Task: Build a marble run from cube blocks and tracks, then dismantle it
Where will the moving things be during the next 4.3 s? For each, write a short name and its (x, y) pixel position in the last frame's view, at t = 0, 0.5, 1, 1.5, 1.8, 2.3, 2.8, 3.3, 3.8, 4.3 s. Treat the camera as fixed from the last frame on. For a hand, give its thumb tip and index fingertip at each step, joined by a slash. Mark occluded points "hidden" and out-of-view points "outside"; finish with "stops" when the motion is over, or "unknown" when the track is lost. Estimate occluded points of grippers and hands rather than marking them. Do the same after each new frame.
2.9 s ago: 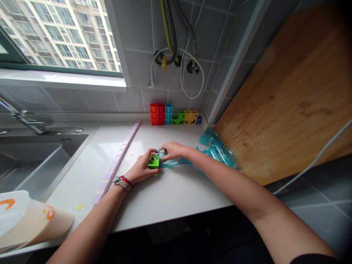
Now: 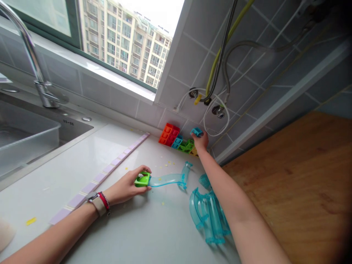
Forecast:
green cube block: (142, 180) (135, 176) (136, 186) (136, 188) (137, 188) (138, 188) (136, 190) (136, 190) (134, 193) (134, 187)
wavy clear teal track: (167, 180) (163, 177) (158, 190) (157, 193) (159, 194) (159, 194) (157, 195) (155, 194) (155, 196) hidden
light blue cube block: (197, 133) (196, 185) (171, 195) (172, 194) (174, 197) stops
left hand: (150, 187)/(151, 176) (146, 184)/(144, 172) (143, 196)/(145, 182) (144, 199)/(145, 184) (144, 199)/(145, 185) (144, 202)/(146, 184) (144, 204)/(148, 181) (143, 207)/(149, 180) (145, 187)/(147, 182) (176, 216)/(179, 186)
right hand: (192, 132)/(199, 130) (192, 186)/(198, 179) (165, 204)/(172, 187) (167, 203)/(175, 185) (171, 206)/(175, 188) (172, 203)/(176, 187) (174, 203)/(177, 186) (169, 207)/(179, 184) (201, 161)/(200, 158) (191, 147)/(191, 143)

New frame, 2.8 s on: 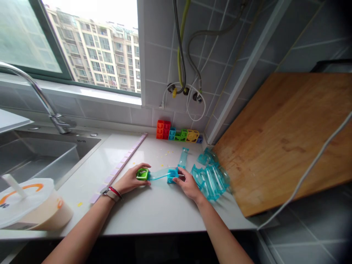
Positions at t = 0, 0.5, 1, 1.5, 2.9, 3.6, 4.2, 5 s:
red cube block: (167, 124) (167, 124) (167, 124) (167, 124) hidden (166, 125) (184, 179) (180, 185)
left hand: (150, 183)/(150, 168) (150, 185)/(151, 167) (147, 170)/(149, 167) (173, 183)/(173, 164) (173, 183)/(174, 171) (174, 183)/(174, 171) (171, 182)/(172, 173) (171, 188)/(173, 175)
right hand: (173, 178)/(175, 167) (170, 181)/(177, 165) (190, 143)/(190, 141) (184, 135)/(184, 132) (161, 128)/(160, 120) (165, 127)/(164, 122) (186, 184)/(178, 167) (181, 192)/(185, 180)

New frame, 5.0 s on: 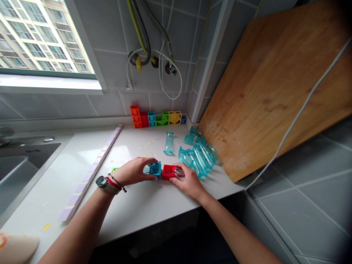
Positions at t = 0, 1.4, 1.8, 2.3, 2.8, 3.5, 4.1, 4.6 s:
orange cube block: (135, 110) (135, 110) (134, 111) (140, 102) (170, 165) (167, 165) stops
left hand: (158, 178)/(158, 164) (160, 177)/(159, 168) (160, 179)/(159, 169) (161, 178)/(159, 169) (162, 176)/(160, 166) (163, 175)/(158, 170) (163, 171)/(160, 151) (189, 212)/(184, 210)
right hand: (170, 179)/(172, 166) (146, 124)/(146, 120) (130, 117)/(133, 107) (134, 105)/(140, 100) (168, 173)/(170, 162) (163, 174)/(163, 162) (175, 166)/(172, 154) outside/(121, 257)

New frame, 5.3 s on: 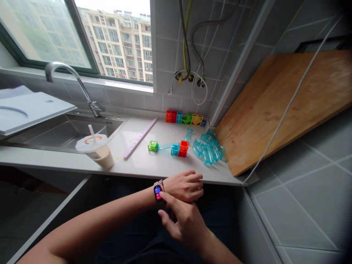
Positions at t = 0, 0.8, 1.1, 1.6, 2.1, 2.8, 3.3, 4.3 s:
wavy clear teal track: (165, 147) (165, 147) (165, 147) (165, 147) (165, 147) (165, 147) (165, 147) (158, 144)
red cube block: (183, 153) (183, 153) (183, 153) (183, 153) (183, 153) (183, 153) (183, 153) (178, 147)
orange cube block: (184, 146) (184, 146) (184, 146) (184, 146) (184, 146) (184, 146) (184, 146) (179, 140)
left hand: (200, 196)/(197, 193) (191, 190)/(188, 188) (190, 186)/(186, 186) (196, 182)/(191, 182) (187, 158)/(183, 160) (170, 150)/(174, 143) (164, 149)/(167, 138) (153, 151)/(155, 145)
right hand: (162, 216)/(159, 195) (157, 199)/(159, 178) (157, 198)/(158, 178) (167, 191)/(170, 171) (200, 165)/(200, 157) (197, 138)/(197, 139) (191, 135)/(192, 134) (179, 148)/(181, 142)

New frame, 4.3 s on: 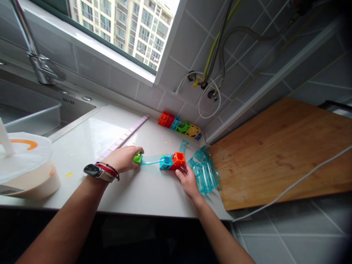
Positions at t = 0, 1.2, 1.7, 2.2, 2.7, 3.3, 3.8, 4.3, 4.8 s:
green cube block: (137, 158) (156, 164) stops
wavy clear teal track: (151, 160) (162, 158) stops
light blue cube block: (166, 163) (167, 148) (167, 148) (167, 148) (167, 148) (170, 146) (172, 148) (173, 150) (175, 149)
red cube block: (175, 166) (171, 144) (171, 144) (171, 144) (171, 144) (175, 147) (177, 149) (186, 148) (181, 152)
orange cube block: (179, 158) (174, 140) (174, 140) (174, 140) (174, 140) (174, 140) (178, 143) (184, 142) (181, 145)
left hand: (138, 166)/(142, 156) (155, 153)/(149, 153) (158, 152)/(151, 162) (160, 157)/(156, 162) (159, 159)/(157, 163) (176, 152)/(165, 143) (179, 151)/(171, 148) (176, 154)/(169, 148) (176, 154)/(172, 144)
right hand: (177, 170)/(179, 159) (185, 142)/(188, 142) (182, 142)/(188, 143) (192, 131)/(193, 125) (188, 128)/(189, 123) (181, 141)/(170, 131) (179, 150)/(176, 141) (183, 149)/(181, 140) (180, 152)/(177, 143)

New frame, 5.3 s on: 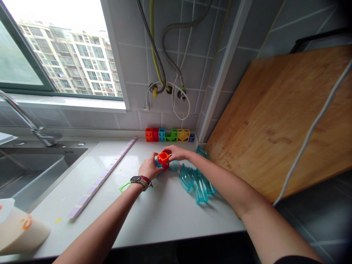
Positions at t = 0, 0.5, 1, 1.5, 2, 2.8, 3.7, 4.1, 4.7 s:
left hand: (165, 166)/(159, 156) (164, 167)/(157, 153) (164, 168)/(157, 153) (165, 171)/(156, 151) (150, 175)/(148, 168) (150, 168)/(146, 159) (169, 223)/(171, 211) (140, 195)/(143, 184) (129, 178)/(128, 165)
right hand: (166, 163)/(162, 155) (167, 162)/(161, 158) (166, 161)/(160, 160) (170, 162)/(161, 148) (174, 220)/(167, 219) (174, 216)/(170, 217) (171, 165)/(171, 165) (179, 158)/(179, 154) (169, 161)/(179, 160)

